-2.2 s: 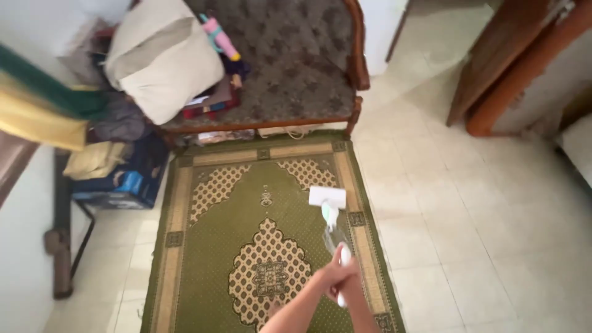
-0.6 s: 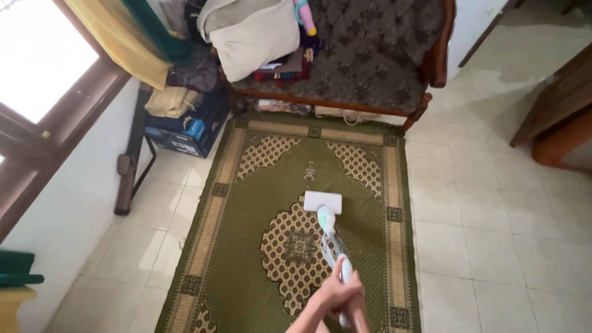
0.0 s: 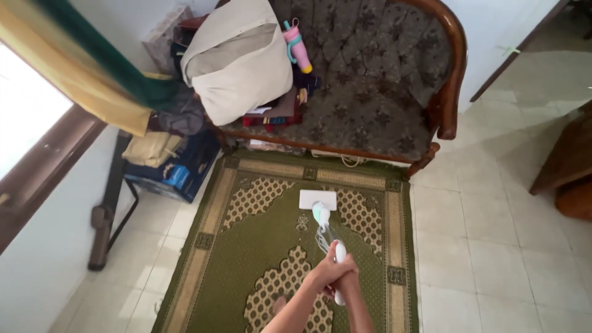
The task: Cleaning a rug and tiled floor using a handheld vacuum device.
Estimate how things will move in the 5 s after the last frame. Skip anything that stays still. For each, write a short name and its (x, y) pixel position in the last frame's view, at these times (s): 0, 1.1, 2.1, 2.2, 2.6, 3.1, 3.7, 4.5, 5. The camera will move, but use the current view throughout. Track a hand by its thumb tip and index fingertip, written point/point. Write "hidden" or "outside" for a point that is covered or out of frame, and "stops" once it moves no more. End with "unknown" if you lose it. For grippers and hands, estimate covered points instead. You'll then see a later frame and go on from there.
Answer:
white stick vacuum cleaner: (324, 228) (321, 208) outside outside outside (258, 244) (216, 162) (232, 179) (233, 252)
left hand: (353, 268)/(332, 242) (345, 248)/(325, 227) outside outside outside (272, 296)/(255, 265) (231, 194)/(223, 177) (239, 219)/(236, 196) (244, 312)/(238, 276)
right hand: (327, 260)/(337, 259) (330, 245)/(330, 250) outside outside outside (268, 274)/(271, 267) (226, 196)/(230, 193) (238, 229)/(245, 223) (252, 295)/(243, 307)

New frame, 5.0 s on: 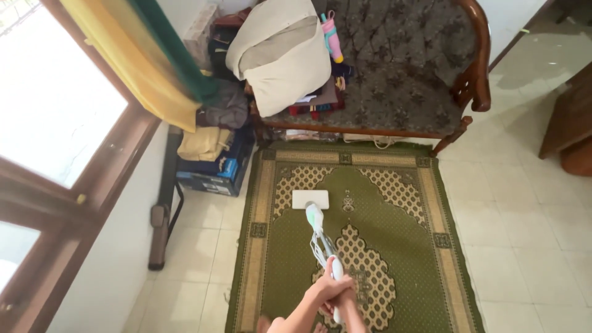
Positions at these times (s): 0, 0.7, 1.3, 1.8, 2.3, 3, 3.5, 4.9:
white stick vacuum cleaner: (318, 233) (275, 314) (291, 273) (304, 201) (294, 160) (307, 198) (296, 318) (357, 217)
left hand: (351, 282)/(330, 253) outside/(278, 313) outside/(292, 300) (325, 233)/(310, 215) (313, 174)/(299, 163) (344, 242)/(328, 235) outside (366, 273)/(349, 243)
right hand: (336, 272)/(328, 283) (292, 325)/outside (304, 313)/(293, 310) (315, 229)/(303, 235) (308, 198)/(307, 197) (321, 228)/(328, 235) outside (337, 270)/(349, 268)

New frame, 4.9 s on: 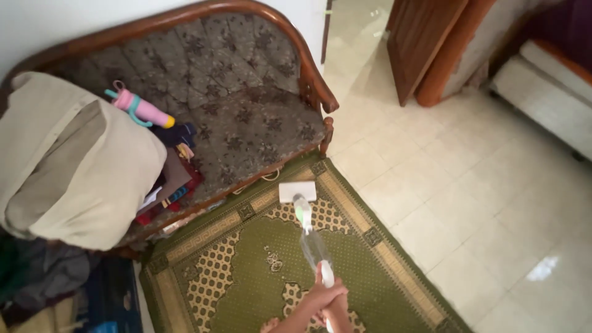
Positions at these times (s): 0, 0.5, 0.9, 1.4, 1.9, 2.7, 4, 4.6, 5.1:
white stick vacuum cleaner: (308, 230) (336, 307) outside outside outside (372, 318) (299, 196) (370, 291) outside
left hand: (345, 291)/(314, 264) outside outside outside outside outside/(385, 322) (341, 223)/(328, 234) (424, 319)/(399, 318) outside
right hand: (319, 291)/(328, 282) outside outside outside outside (391, 331)/(385, 307) (322, 230)/(319, 206) (393, 313)/(390, 287) outside

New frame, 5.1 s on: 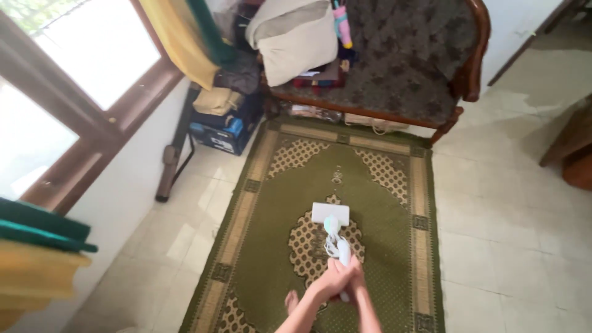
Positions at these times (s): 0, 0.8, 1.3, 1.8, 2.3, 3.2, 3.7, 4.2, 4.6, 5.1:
white stick vacuum cleaner: (333, 236) (271, 225) (268, 207) (291, 162) (297, 129) (297, 101) (316, 142) (312, 192) (301, 214) (287, 189)
left hand: (356, 265)/(333, 261) (280, 246)/(264, 241) (271, 225)/(263, 215) (299, 193)/(289, 186) (309, 144)/(297, 145) (302, 123)/(299, 132) (331, 178)/(330, 184) (332, 216)/(324, 222) (328, 239)/(309, 231) (310, 233)/(292, 217)
right hand: (333, 256)/(339, 248) (262, 241)/(270, 228) (263, 225)/(272, 214) (287, 193)/(297, 183) (306, 157)/(309, 152) (298, 144)/(295, 147) (319, 191)/(316, 197) (319, 227)/(315, 233) (315, 247)/(312, 254) (302, 234)/(297, 242)

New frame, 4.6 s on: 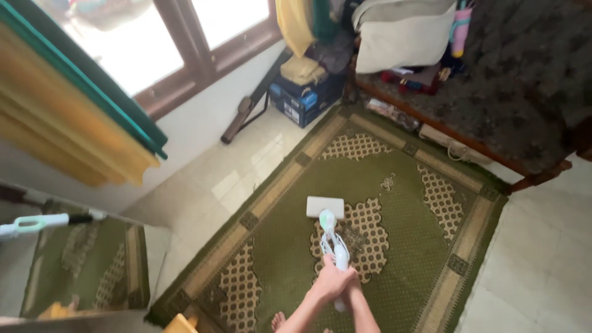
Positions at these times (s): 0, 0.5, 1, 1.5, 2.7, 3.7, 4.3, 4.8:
white stick vacuum cleaner: (330, 233) (320, 203) (303, 144) (306, 121) (302, 165) (313, 236) (289, 163) (282, 107)
left hand: (353, 273)/(335, 256) (336, 259)/(320, 236) (314, 185)/(303, 171) (324, 149)/(311, 139) (308, 204)/(300, 188) (335, 282)/(318, 258) (298, 199)/(291, 184) (292, 137)/(287, 127)
right hand: (338, 271)/(334, 278) (327, 254)/(320, 260) (315, 200)/(308, 207) (316, 155)/(311, 163) (305, 204)/(298, 214) (330, 275)/(323, 286) (290, 201)/(286, 211) (287, 142)/(281, 150)

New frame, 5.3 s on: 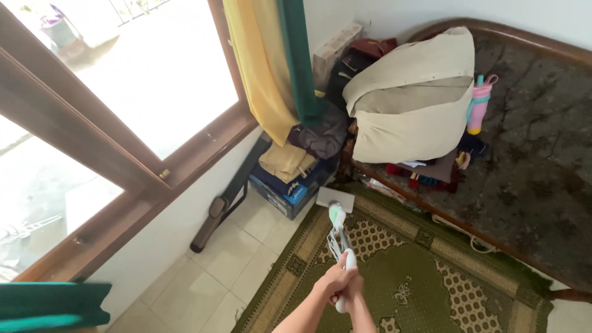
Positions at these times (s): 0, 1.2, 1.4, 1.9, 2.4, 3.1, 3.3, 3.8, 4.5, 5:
white stick vacuum cleaner: (339, 229) outside outside outside outside (428, 294) (435, 280) (397, 292) outside (402, 326)
left hand: (356, 269)/(345, 248) outside outside outside outside outside/(433, 322) outside/(443, 312) outside/(409, 320) outside outside
right hand: (349, 264)/(338, 272) outside outside outside outside outside outside outside outside outside

